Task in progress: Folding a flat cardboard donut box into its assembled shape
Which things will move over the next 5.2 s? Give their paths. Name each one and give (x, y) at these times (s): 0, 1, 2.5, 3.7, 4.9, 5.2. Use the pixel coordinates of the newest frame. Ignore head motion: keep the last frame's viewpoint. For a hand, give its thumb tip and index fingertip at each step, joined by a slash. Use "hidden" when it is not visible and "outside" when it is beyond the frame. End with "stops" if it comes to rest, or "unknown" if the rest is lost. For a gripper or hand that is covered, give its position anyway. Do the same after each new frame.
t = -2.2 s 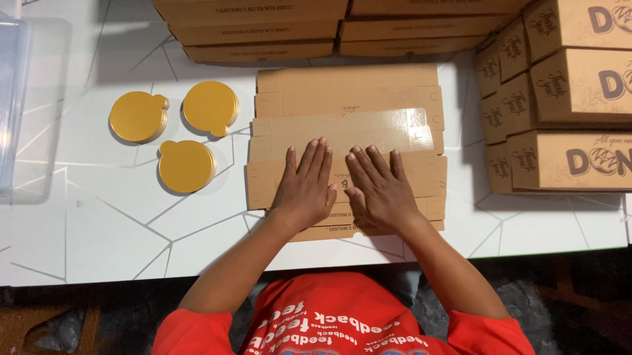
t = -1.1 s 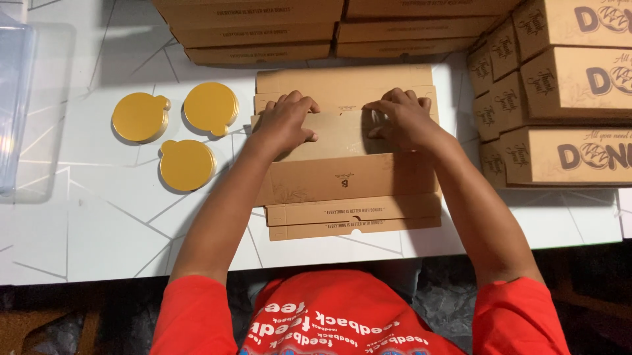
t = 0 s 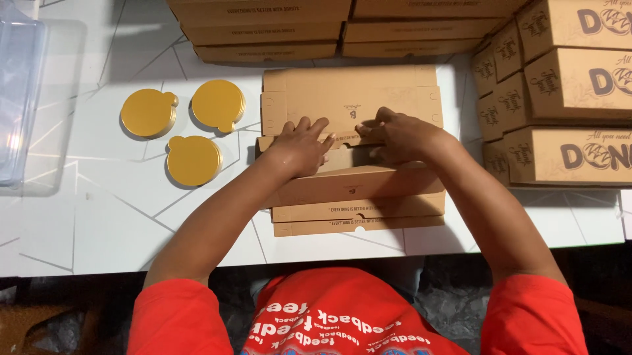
left hand: (323, 158)/(329, 140) (283, 158)/(283, 141) (284, 127)/(302, 127) (328, 161)/(326, 132) (323, 158)/(314, 125) (312, 156)/(299, 125)
right hand: (368, 153)/(358, 132) (415, 155)/(409, 145) (421, 121)/(416, 116) (363, 172)/(362, 137) (368, 159)/(367, 125) (372, 162)/(376, 125)

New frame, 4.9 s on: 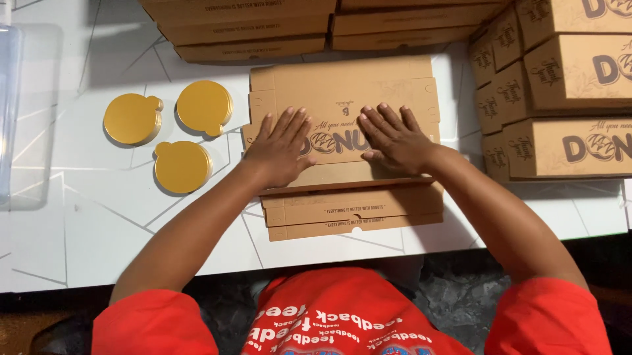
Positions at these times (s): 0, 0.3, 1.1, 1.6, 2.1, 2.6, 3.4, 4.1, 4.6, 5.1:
flat cardboard donut box: (341, 156) (341, 156) (341, 155) (342, 156) (345, 149) (343, 134) (339, 145) stops
left hand: (316, 157)/(307, 123) (305, 155)/(291, 123) (300, 159)/(285, 124) (317, 172)/(308, 127) (292, 111)/(294, 87) (293, 114)/(302, 88) (296, 210)/(280, 167) (290, 212)/(248, 183) (291, 211)/(238, 187) (366, 209)/(363, 177)
right hand: (363, 156)/(362, 120) (368, 159)/(371, 120) (377, 158)/(380, 118) (370, 171)/(369, 125) (403, 111)/(406, 79) (406, 113)/(410, 73) (414, 212)/(413, 191) (411, 202)/(433, 198) (415, 200)/(414, 189) (410, 197)/(426, 197)

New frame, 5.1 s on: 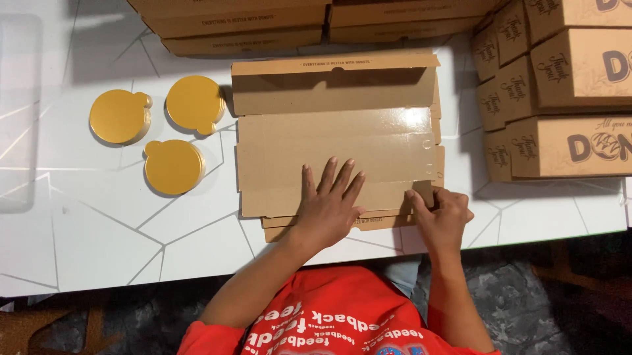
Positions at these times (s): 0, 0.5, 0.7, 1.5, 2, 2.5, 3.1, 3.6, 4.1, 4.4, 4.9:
left hand: (364, 209)/(361, 177) (395, 212)/(416, 167) (399, 205)/(417, 168) (393, 198)/(414, 166) (385, 190)/(396, 185) (387, 191)/(392, 186) (392, 191)/(391, 182) (405, 192)/(391, 132) (409, 196)/(398, 131) (408, 198)/(417, 127) (403, 195)/(416, 127)
right hand: (409, 196)/(426, 195) (414, 192)/(426, 199) (415, 190)/(425, 197) (420, 200)/(416, 191) (404, 210)/(407, 188) (406, 212)/(402, 192) (414, 188)/(427, 184) (420, 171)/(445, 159) (423, 166)/(441, 149) (420, 161)/(433, 159) (418, 165)/(431, 160)

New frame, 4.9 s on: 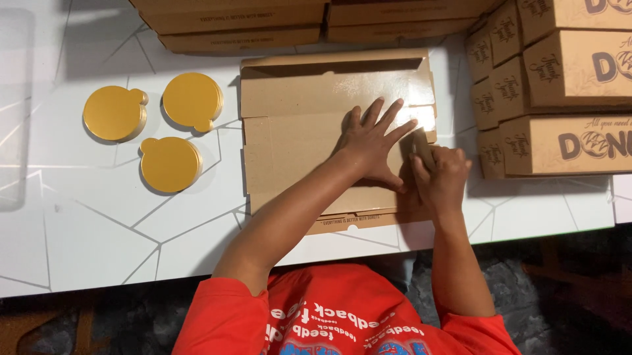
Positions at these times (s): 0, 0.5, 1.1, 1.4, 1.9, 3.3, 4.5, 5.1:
flat cardboard donut box: (339, 137) (338, 136) (339, 136) (338, 136) (338, 135) (335, 138) (334, 137) (331, 155)
left hand: (401, 190)/(414, 124) (391, 192)/(401, 137) (399, 183)/(400, 132) (397, 181)/(400, 132) (394, 177)/(402, 133) (403, 178)/(397, 112) (405, 180)/(394, 119) (400, 148)/(395, 121)
right hand: (415, 161)/(428, 157) (415, 170)/(405, 158) (412, 176)/(404, 159) (415, 187)/(405, 172) (426, 170)/(409, 157) (418, 136)/(432, 117) (413, 137)/(404, 121) (406, 118)/(438, 105)

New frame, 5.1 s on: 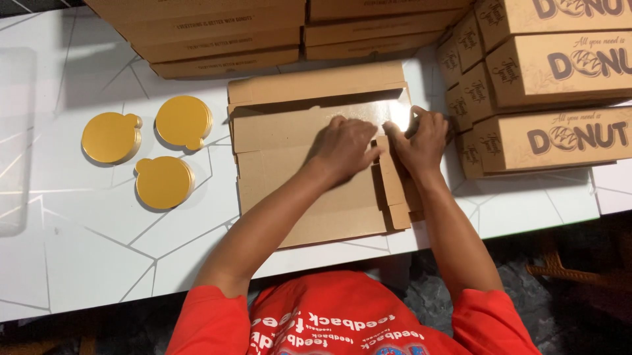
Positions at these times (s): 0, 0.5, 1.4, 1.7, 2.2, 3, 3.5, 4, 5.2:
left hand: (382, 154)/(376, 129) (382, 147)/(366, 90) (384, 153)/(384, 88) (385, 155)/(387, 89) (373, 147)/(374, 90) (380, 153)/(385, 83) (382, 153)/(380, 83) (383, 155)/(374, 98) (381, 154)/(379, 106)
right hand: (387, 126)/(416, 112) (388, 128)/(418, 108) (390, 122)/(405, 106) (392, 122)/(401, 107) (403, 113)/(399, 102) (404, 127)/(390, 112) (398, 120)/(390, 106) (392, 118)/(390, 99) (407, 130)/(387, 114)

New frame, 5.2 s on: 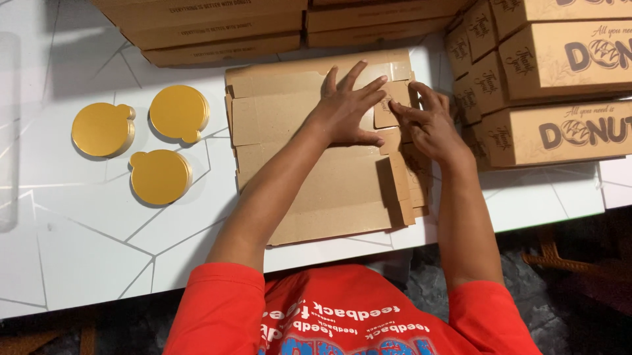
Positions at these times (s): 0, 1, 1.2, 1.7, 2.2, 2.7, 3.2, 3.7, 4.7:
left hand: (384, 146)/(383, 95) (384, 147)/(377, 103) (384, 146)/(377, 103) (386, 147)/(377, 103) (385, 146)/(378, 102) (385, 146)/(376, 103) (385, 147)/(375, 104) (363, 118)/(363, 103) (257, 75)/(253, 80)
right hand: (412, 121)/(392, 104) (405, 87)/(410, 72) (403, 85)/(411, 70) (393, 81)/(389, 76) (388, 85)/(379, 73) (393, 95)/(383, 83) (392, 98)/(383, 79) (379, 123)/(383, 101) (379, 127)/(382, 101)

